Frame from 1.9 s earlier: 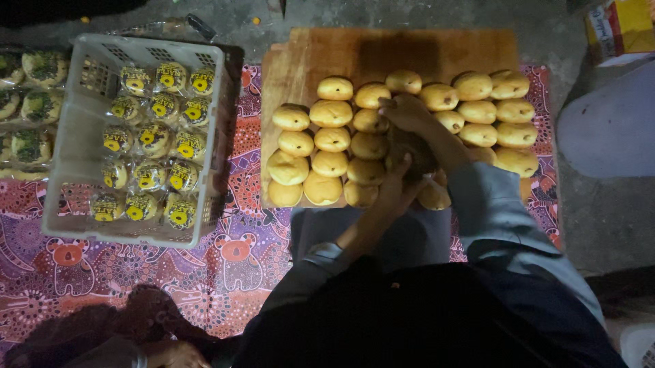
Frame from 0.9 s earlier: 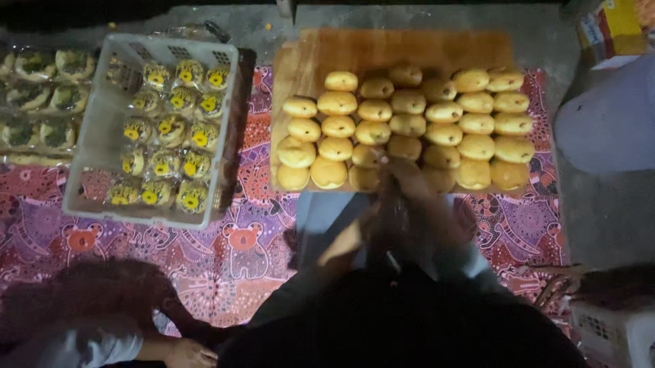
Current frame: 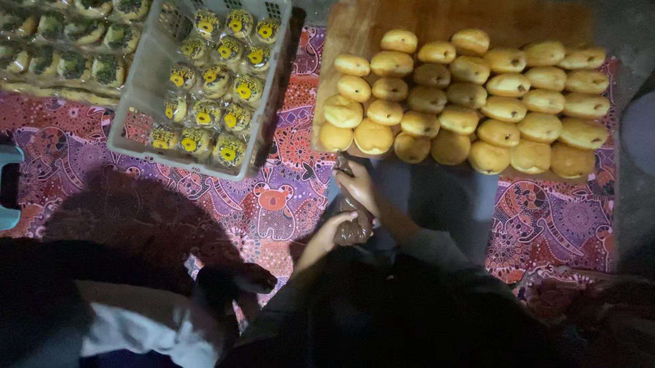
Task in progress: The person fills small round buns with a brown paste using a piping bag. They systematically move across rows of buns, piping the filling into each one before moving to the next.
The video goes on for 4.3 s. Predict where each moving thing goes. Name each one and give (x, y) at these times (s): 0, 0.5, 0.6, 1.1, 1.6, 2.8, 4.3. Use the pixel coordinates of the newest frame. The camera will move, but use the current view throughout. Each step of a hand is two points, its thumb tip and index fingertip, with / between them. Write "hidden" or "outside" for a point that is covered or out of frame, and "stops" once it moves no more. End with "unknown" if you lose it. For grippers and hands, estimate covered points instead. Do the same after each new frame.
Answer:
piping bag of brown paste: (352, 217) (353, 215) (357, 215) (370, 216) (370, 214) (405, 225) (351, 205)
left hand: (354, 215)/(365, 217) (357, 212)/(365, 215) (360, 211)/(368, 212) (375, 211)/(380, 208) (378, 208)/(381, 204) (381, 38)/(373, 19) (358, 226)/(356, 212)
right hand: (334, 174)/(335, 175) (344, 169)/(345, 170) (349, 169)/(350, 169) (365, 170)/(366, 170) (371, 168)/(372, 171) (415, 217)/(405, 220) (340, 174)/(338, 177)

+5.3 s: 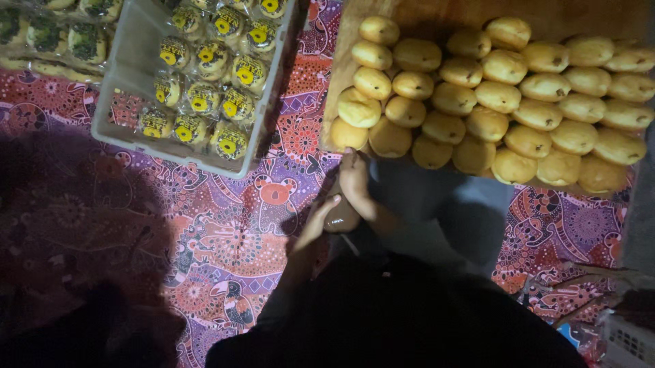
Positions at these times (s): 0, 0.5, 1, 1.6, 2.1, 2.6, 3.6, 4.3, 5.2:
piping bag of brown paste: (341, 210) (349, 210) (377, 197) (366, 193) (368, 201) (395, 192) (389, 172) (406, 172) (411, 138)
left hand: (337, 197)/(343, 187) (347, 213)/(351, 207) (382, 197)/(384, 196) (366, 184)/(371, 184) (374, 194)/(375, 191) (399, 189)/(400, 171) (390, 170)/(394, 166) (399, 202)/(411, 178) (422, 137)/(424, 126)
right hand: (350, 151)/(344, 156) (350, 183)/(350, 175) (362, 142)/(366, 137) (360, 128)/(366, 133) (364, 138)/(368, 137) (386, 145)/(386, 133) (368, 112)/(386, 111) (411, 125)/(394, 135) (388, 79)/(401, 93)

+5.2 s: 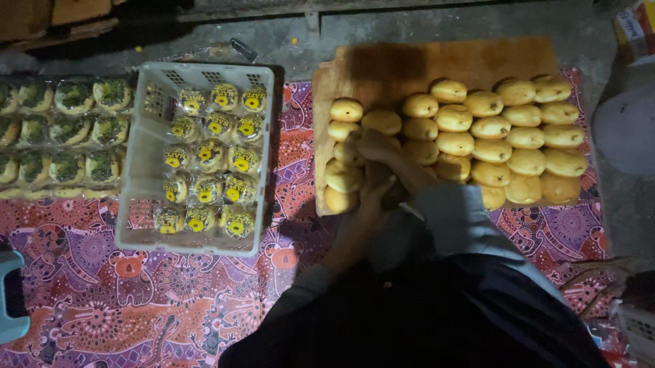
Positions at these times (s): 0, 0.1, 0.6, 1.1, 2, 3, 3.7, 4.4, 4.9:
piping bag of brown paste: (384, 182) (384, 182) (389, 173) (388, 160) (379, 152) (493, 280) outside outside outside
left hand: (391, 180)/(390, 171) (391, 178)/(391, 166) (402, 194)/(398, 177) (401, 188)/(401, 157) (387, 147)/(396, 149) (486, 310)/(483, 273) (484, 303)/(493, 303) (480, 303)/(483, 302) (478, 303)/(481, 302)
right hand: (352, 138)/(367, 146) (352, 134)/(365, 142) (382, 145)/(376, 148) (355, 127)/(362, 125) (347, 110)/(356, 113) (531, 250)/(516, 249) outside outside outside

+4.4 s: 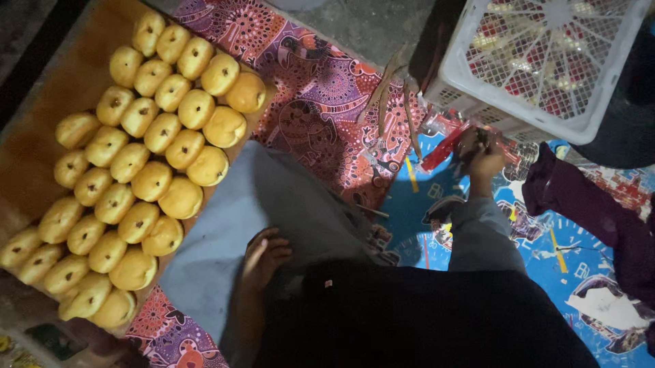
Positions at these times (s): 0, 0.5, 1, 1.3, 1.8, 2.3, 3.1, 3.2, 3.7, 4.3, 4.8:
piping bag of red filling: (440, 151) (450, 144) (335, 137) (214, 154) (121, 224) (112, 237) (77, 256) (76, 243) (63, 170) (57, 213) (123, 156)
left hand: (262, 241)/(275, 231) (265, 240)/(277, 230) (284, 216)/(287, 205) (213, 227)/(213, 214) (93, 289)/(112, 284) (51, 333)/(73, 329) (4, 350)/(39, 341) (14, 337)/(44, 328) outside (53, 313)/(43, 292) (90, 216)/(87, 202)
right hand: (482, 136)/(489, 126) (437, 148)/(465, 155) (331, 159)/(332, 144) (188, 203)/(189, 183) (85, 280)/(80, 277) (58, 328)/(18, 313) outside outside (19, 266)/(15, 267) (8, 311)/(7, 313) (98, 225)/(87, 220)

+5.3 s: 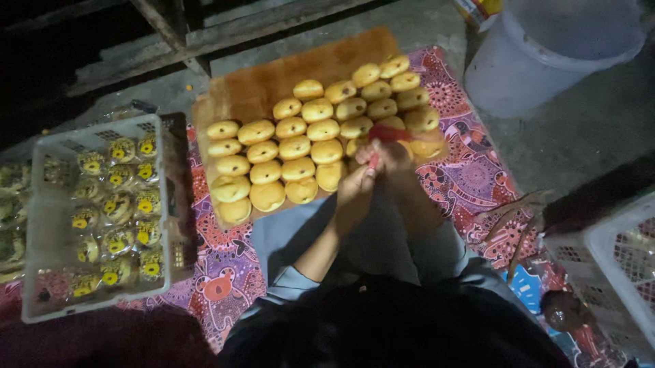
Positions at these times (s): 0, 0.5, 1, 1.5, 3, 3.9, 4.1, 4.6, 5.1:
piping bag of red filling: (385, 139) (363, 155) (367, 143) (399, 153) (437, 219) (425, 188) (421, 186) (417, 185) (437, 177)
left hand: (371, 170)/(376, 177) (339, 188)/(343, 198) (359, 208)/(358, 216) (400, 228)/(404, 234) (455, 247)/(459, 252) (452, 248)/(454, 252) (451, 248)/(454, 251) (451, 247)/(454, 250) (451, 243)/(455, 245)
right hand: (373, 137)/(376, 152) (359, 172)/(348, 180) (359, 150)/(358, 162) (387, 160)/(394, 155) (414, 186)/(419, 196) (416, 182)/(423, 181) (413, 183)/(424, 185) (412, 179)/(412, 190) (445, 176)/(436, 162)

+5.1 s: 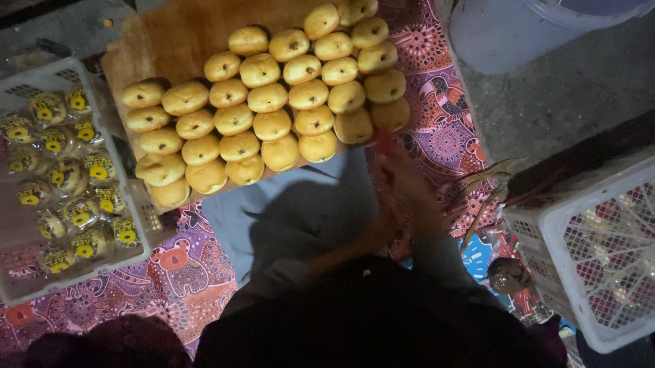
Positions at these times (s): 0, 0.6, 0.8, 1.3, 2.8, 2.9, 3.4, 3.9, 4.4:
piping bag of red filling: (385, 148) (392, 158) (394, 169) (420, 193) (374, 136) (368, 134) (360, 119) stops
left hand: (395, 215)/(401, 215) (402, 227)/(404, 230) (397, 224)/(399, 230) (411, 208)/(418, 215) (390, 211)/(394, 218) (389, 209)/(393, 217) (381, 200)/(386, 206) (388, 206)/(390, 210) (396, 205)/(397, 209)
right hand: (385, 157)/(381, 136) (394, 163)/(393, 172) (404, 181)/(385, 171) (421, 200)/(409, 201) (373, 145)/(368, 135) (360, 137)/(357, 142) (356, 124)/(350, 123) (354, 124)/(355, 115) (352, 113)/(354, 113)

